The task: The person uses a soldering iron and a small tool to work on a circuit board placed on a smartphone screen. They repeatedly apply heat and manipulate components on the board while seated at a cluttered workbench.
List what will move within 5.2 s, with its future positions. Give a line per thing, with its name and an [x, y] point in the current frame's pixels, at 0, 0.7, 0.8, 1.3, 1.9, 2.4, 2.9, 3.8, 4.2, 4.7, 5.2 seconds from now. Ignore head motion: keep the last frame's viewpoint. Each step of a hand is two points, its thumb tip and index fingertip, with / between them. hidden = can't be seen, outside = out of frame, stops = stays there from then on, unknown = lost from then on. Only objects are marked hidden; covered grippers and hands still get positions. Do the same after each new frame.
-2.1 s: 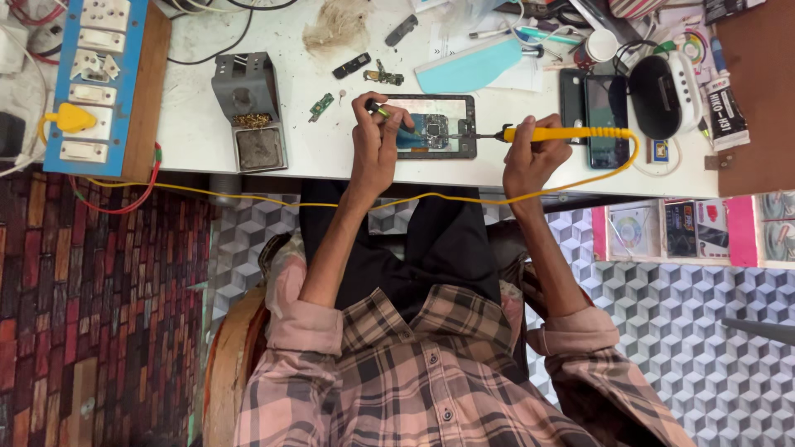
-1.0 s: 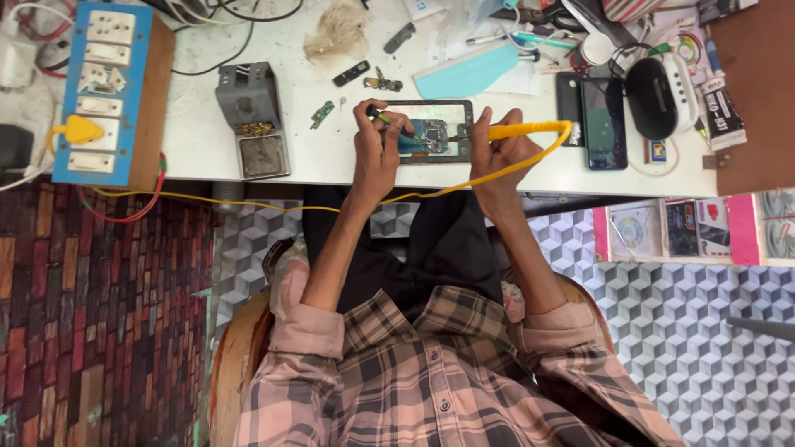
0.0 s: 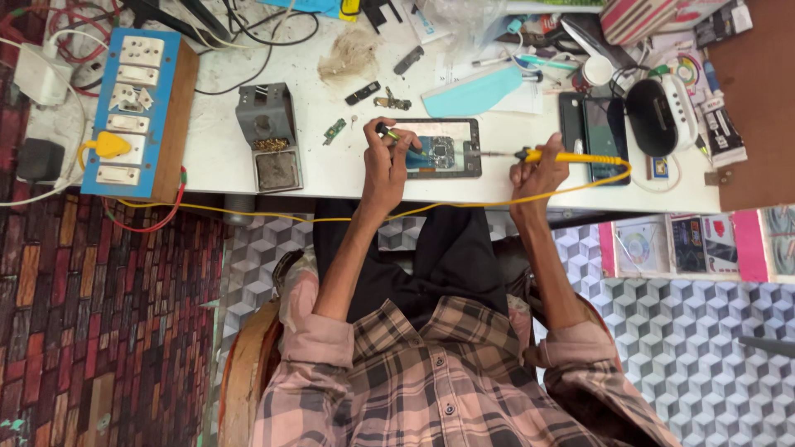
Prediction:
yellow soldering iron: [551, 156] [542, 158] [541, 160] [544, 161] [542, 167] [533, 159] [495, 151] [527, 144] [517, 170] [518, 180] [530, 173]
right hand: [562, 139]/[541, 152] [543, 139]/[529, 156] [543, 140]/[530, 158] [548, 144]/[530, 159] [539, 149]/[528, 163] [516, 138]/[517, 158] [476, 126]/[484, 153] [500, 123]/[509, 139] [496, 152]/[503, 166] [496, 164]/[504, 176] [533, 158]/[523, 165]

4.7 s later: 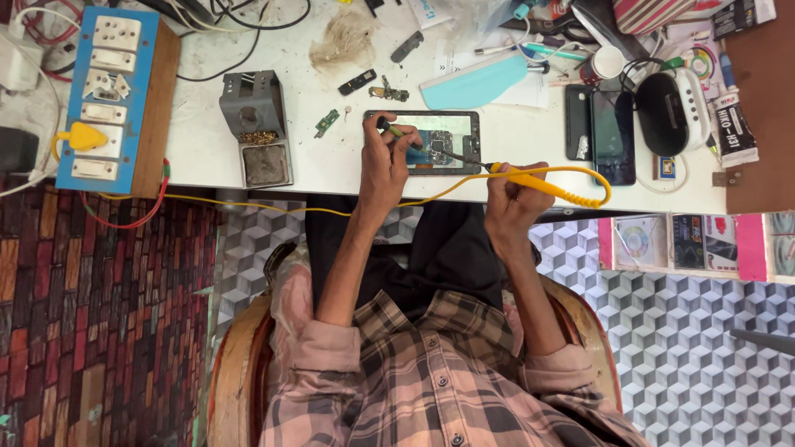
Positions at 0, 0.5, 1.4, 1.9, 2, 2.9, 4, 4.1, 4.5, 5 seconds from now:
yellow soldering iron: [524, 180] [537, 172] [542, 164] [541, 166] [542, 167] [542, 172] [547, 165] [543, 163] [541, 174] [538, 176]
right hand: [502, 163]/[509, 175] [541, 156]/[530, 163] [549, 148]/[531, 161] [548, 151]/[529, 162] [549, 151]/[530, 163] [542, 156]/[527, 167] [544, 147]/[536, 156] [538, 148]/[532, 156] [539, 159]/[534, 169] [535, 158]/[531, 172]

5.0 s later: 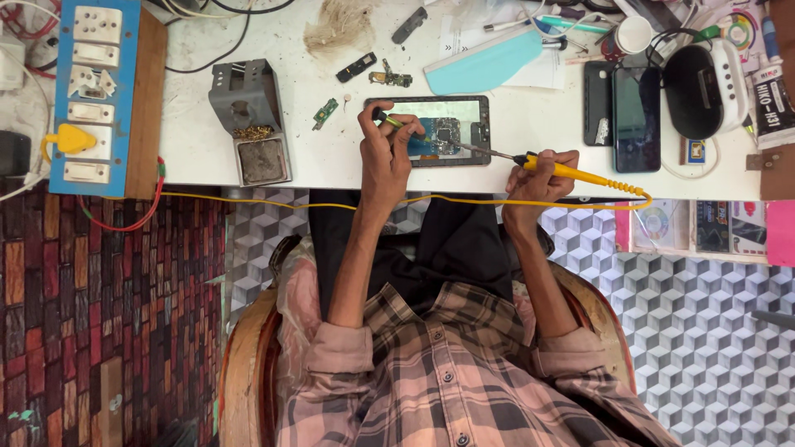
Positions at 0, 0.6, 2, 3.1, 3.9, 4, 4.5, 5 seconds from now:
yellow soldering iron: [554, 168] [555, 169] [552, 168] [554, 168] [585, 149] [580, 151] [568, 151] [559, 155]
right hand: [550, 148]/[546, 162] [552, 151]/[545, 164] [549, 150]/[542, 164] [546, 150]/[542, 163] [587, 137]/[571, 131] [581, 137]/[562, 138] [563, 140]/[559, 143] [553, 148]/[553, 149]

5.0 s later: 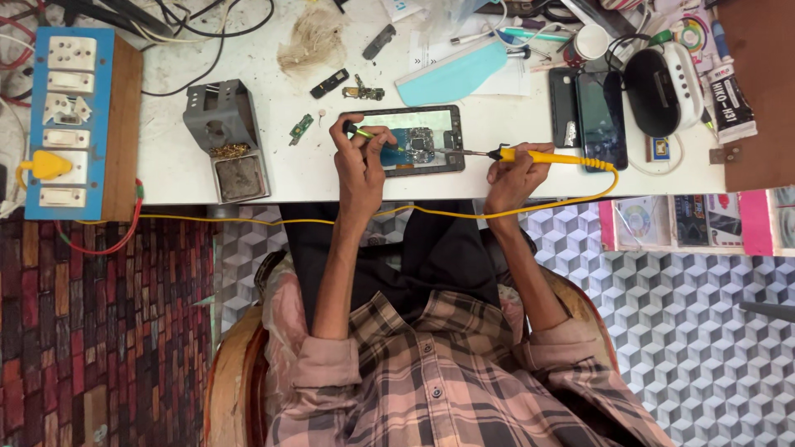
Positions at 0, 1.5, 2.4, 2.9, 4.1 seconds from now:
yellow soldering iron: [530, 155] [532, 156] [519, 160] [504, 162] [548, 150]
right hand: [524, 149]/[524, 150] [524, 148]/[524, 148] [506, 145]/[514, 150] [486, 143]/[498, 159] [546, 134]/[539, 142]

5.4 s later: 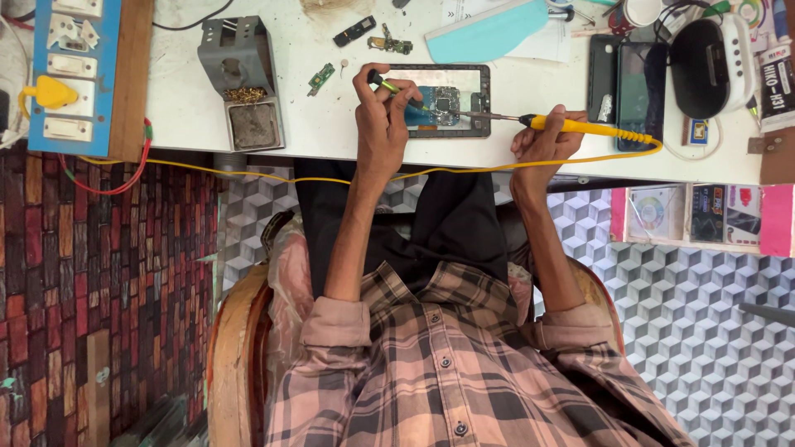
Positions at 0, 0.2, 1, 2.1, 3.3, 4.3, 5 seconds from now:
yellow soldering iron: [563, 125] [562, 125] [555, 115] [543, 91] [573, 122] [563, 120] [556, 118]
right hand: [565, 107]/[556, 123] [563, 107]/[557, 124] [545, 93]/[547, 112] [520, 66]/[528, 96] [568, 107]/[568, 115] [562, 103]/[548, 111] [549, 98]/[545, 118]

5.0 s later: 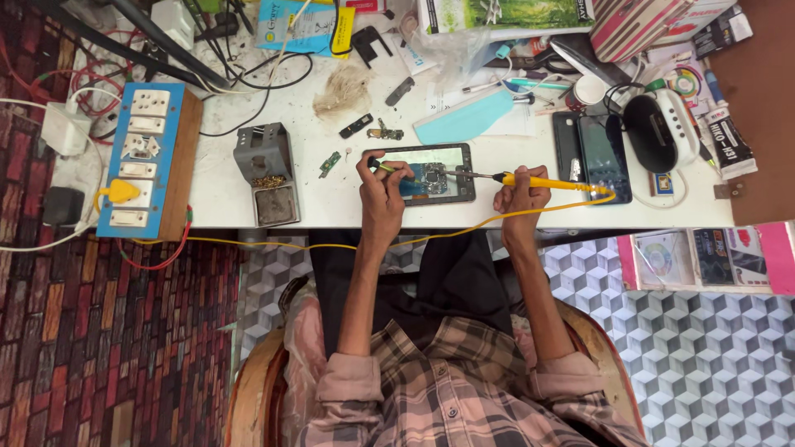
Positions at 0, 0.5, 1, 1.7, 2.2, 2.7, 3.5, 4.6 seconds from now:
yellow soldering iron: [532, 181] [532, 191] [529, 190] [528, 191] [531, 192] [539, 194] stops
right hand: [522, 165]/[522, 182] [527, 177]/[523, 187] [523, 176]/[519, 187] [520, 177]/[519, 190] [523, 179]/[518, 190] [532, 179]/[529, 192] stops

